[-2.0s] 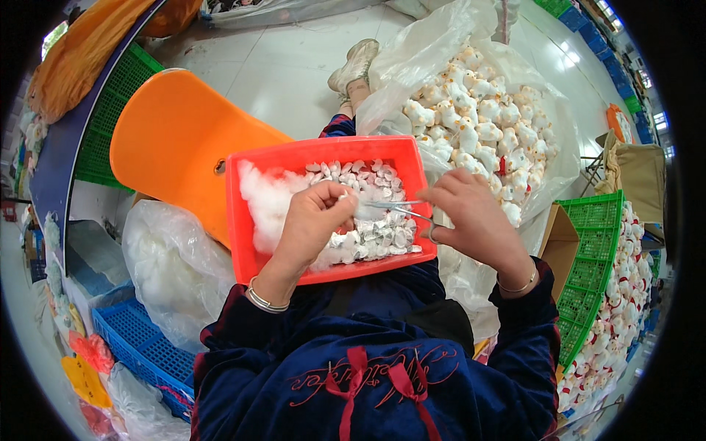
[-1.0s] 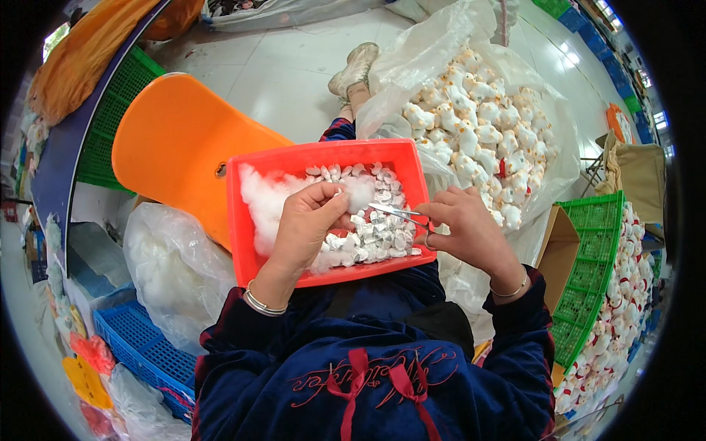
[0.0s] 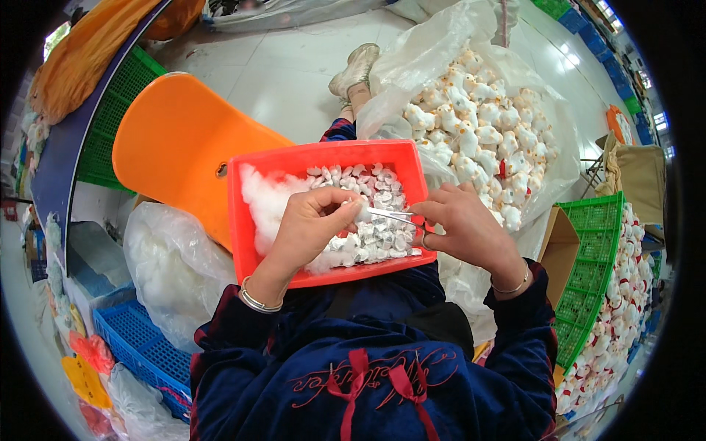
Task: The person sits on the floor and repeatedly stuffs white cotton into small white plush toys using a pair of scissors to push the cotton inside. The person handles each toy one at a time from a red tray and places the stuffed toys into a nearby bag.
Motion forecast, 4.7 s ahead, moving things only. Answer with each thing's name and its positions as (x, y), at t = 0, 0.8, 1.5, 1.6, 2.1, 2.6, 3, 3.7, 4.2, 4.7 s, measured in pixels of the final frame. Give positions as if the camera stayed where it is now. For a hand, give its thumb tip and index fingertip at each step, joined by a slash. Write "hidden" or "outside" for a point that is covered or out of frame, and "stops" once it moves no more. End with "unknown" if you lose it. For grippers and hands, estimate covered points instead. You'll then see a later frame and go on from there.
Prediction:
metal scissors: (399, 216) (394, 210) (395, 232) (403, 223) (393, 214) (396, 220) (395, 221) (393, 217) (383, 210) (387, 219)
small white plush piece: (351, 202) (348, 196) (377, 221) (331, 196) (335, 196) (345, 203) (351, 209) (348, 201) (330, 200) (346, 205)
white cotton tuft: (363, 209) (357, 201) (347, 211) (346, 212) (349, 200) (353, 212) (358, 220) (357, 204) hidden hidden
left hand: (353, 205)/(359, 202) (346, 196)/(352, 196) (360, 213)/(366, 210) (334, 201)/(341, 197) (331, 202)/(339, 196) (341, 206)/(348, 201) (348, 210)/(352, 211) (348, 203)/(350, 200) (336, 204)/(337, 194) (336, 205)/(340, 198)
right hand: (425, 242)/(418, 213) (422, 239)/(414, 206) (415, 251)/(405, 228) (430, 247)/(422, 224) (415, 250)/(412, 217) (421, 247)/(417, 222) (423, 244)/(414, 211) (418, 244)/(414, 216) (413, 248)/(409, 212) (413, 248)/(407, 215)

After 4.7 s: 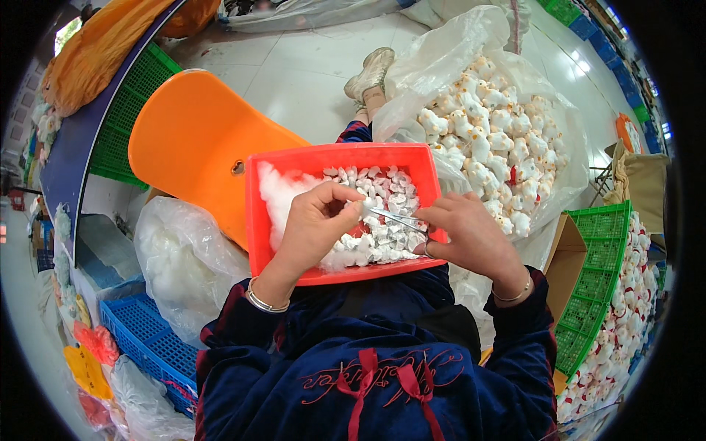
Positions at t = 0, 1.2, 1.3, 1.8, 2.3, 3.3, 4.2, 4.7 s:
metal scissors: (402, 220) (377, 211) (380, 205) (385, 198) (380, 198) (385, 202) (391, 205) (405, 201)
small white plush piece: (362, 206) (356, 167) (355, 169) (351, 169) (349, 165) (349, 178) (358, 179) (354, 188)
left hand: (353, 205)/(357, 199) (354, 184)/(353, 171) (354, 181)/(356, 170) (352, 181)/(349, 169) (352, 177)/(345, 167) (352, 186)/(350, 177) (361, 193)/(363, 184) (355, 189)/(359, 183)
right hand: (426, 250)/(421, 218) (369, 251)/(375, 229) (380, 241)/(389, 217) (400, 234)/(412, 195) (394, 241)/(406, 210) (394, 240)/(408, 195) (404, 241)/(406, 215) (431, 238)/(432, 201)

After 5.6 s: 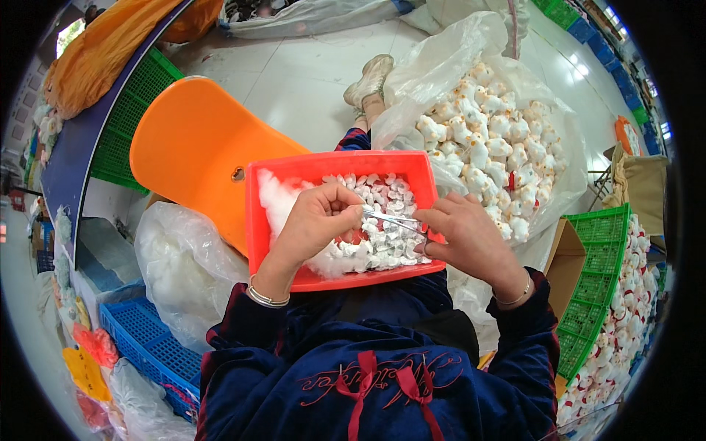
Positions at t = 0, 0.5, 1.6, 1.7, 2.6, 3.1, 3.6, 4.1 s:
metal scissors: (397, 222) (397, 216) (420, 216) (431, 202) (425, 178) (424, 174) (418, 176) (393, 216)
small white plush piece: (360, 211) (358, 205) (358, 206) (372, 213) (374, 203) (382, 208) (377, 196) (356, 191)
left hand: (358, 209)/(360, 206) (350, 200)/(355, 198) (353, 206)/(357, 204) (360, 209)/(364, 207) (374, 215)/(378, 204) (378, 213)/(378, 209) (372, 201)/(377, 194) (355, 198)/(359, 193)
right hand: (426, 249)/(420, 218) (429, 250)/(424, 207) (425, 245)/(427, 224) (413, 231)/(418, 214) (384, 212)/(392, 206) (391, 210)/(398, 201) (385, 212)/(391, 200) (409, 254)/(415, 226)

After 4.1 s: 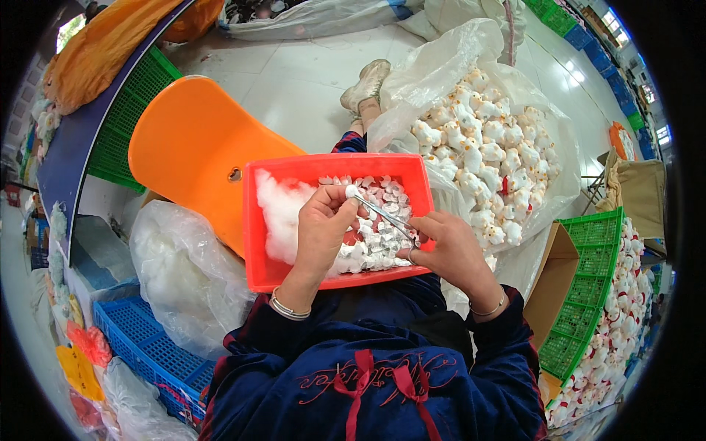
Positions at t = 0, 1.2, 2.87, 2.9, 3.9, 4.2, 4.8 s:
metal scissors: (388, 217) (421, 213) (413, 208) (413, 209) (371, 232) (377, 234) (379, 225)
left hand: (352, 199)/(355, 194) (322, 206)/(319, 190) (324, 207)/(340, 202) (324, 207)/(340, 202) (321, 268)/(314, 270) (303, 253)/(296, 258) (307, 244)/(311, 239)
right hand: (403, 254)/(410, 228) (450, 235)/(445, 210) (442, 215)/(440, 205) (439, 215)/(438, 206) (395, 240)/(387, 227) (406, 240)/(399, 232) (408, 243)/(402, 225)

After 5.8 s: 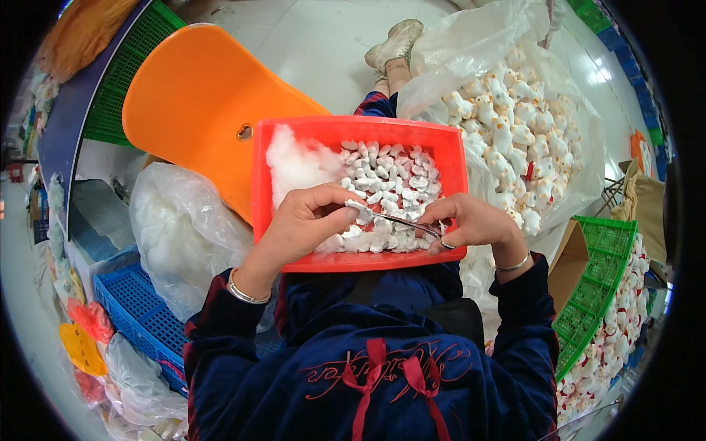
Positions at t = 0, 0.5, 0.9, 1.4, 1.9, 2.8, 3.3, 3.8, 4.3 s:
metal scissors: (406, 223) (396, 208) (400, 208) (399, 208) (398, 214) (390, 210) (392, 209) (412, 230) (415, 219)
small white plush piece: (357, 207) (353, 183) (363, 182) (362, 177) (360, 185) (361, 181) (357, 184) (376, 217) (368, 195)
left hand: (346, 215)/(358, 204) (346, 181)/(357, 180) (354, 180)/(369, 179) (350, 176)/(356, 169) (355, 179)/(363, 182) (362, 187)/(359, 181) (357, 185)/(359, 195) (377, 223)/(380, 223) (377, 200)/(377, 202)
right hand: (430, 252)/(419, 233) (417, 242)/(418, 219) (414, 241)/(420, 210) (415, 247)/(421, 225) (409, 253)/(414, 229) (396, 260)/(402, 228) (406, 243)/(408, 213) (436, 263)/(428, 239) (443, 255)/(442, 232)

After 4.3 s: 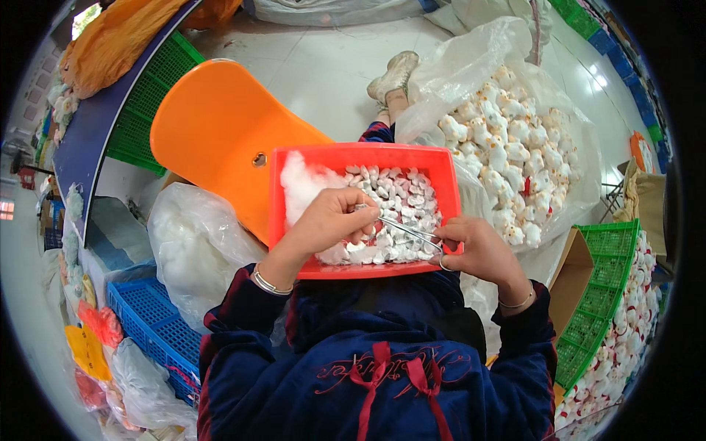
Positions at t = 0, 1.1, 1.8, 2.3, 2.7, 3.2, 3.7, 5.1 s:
metal scissors: (411, 232) (414, 230) (405, 232) (405, 233) (403, 231) (397, 235) (396, 233) (429, 250)
small white plush piece: (368, 211) (374, 213) (371, 200) (376, 200) (374, 199) (369, 207) (372, 207) (382, 217)
left hand: (375, 213)/(376, 216) (369, 204)/(371, 205) (361, 194)/(371, 194) (363, 194)/(375, 195) (361, 197)/(372, 195) (362, 202)/(370, 203) (367, 209)/(369, 202) (370, 225)/(374, 201)
right hand: (439, 262)/(437, 242) (446, 253)/(443, 229) (417, 264)/(423, 247) (414, 265)/(419, 250) (409, 266)/(412, 248) (402, 275)/(410, 250) (398, 277)/(402, 245) (435, 282)/(439, 268)

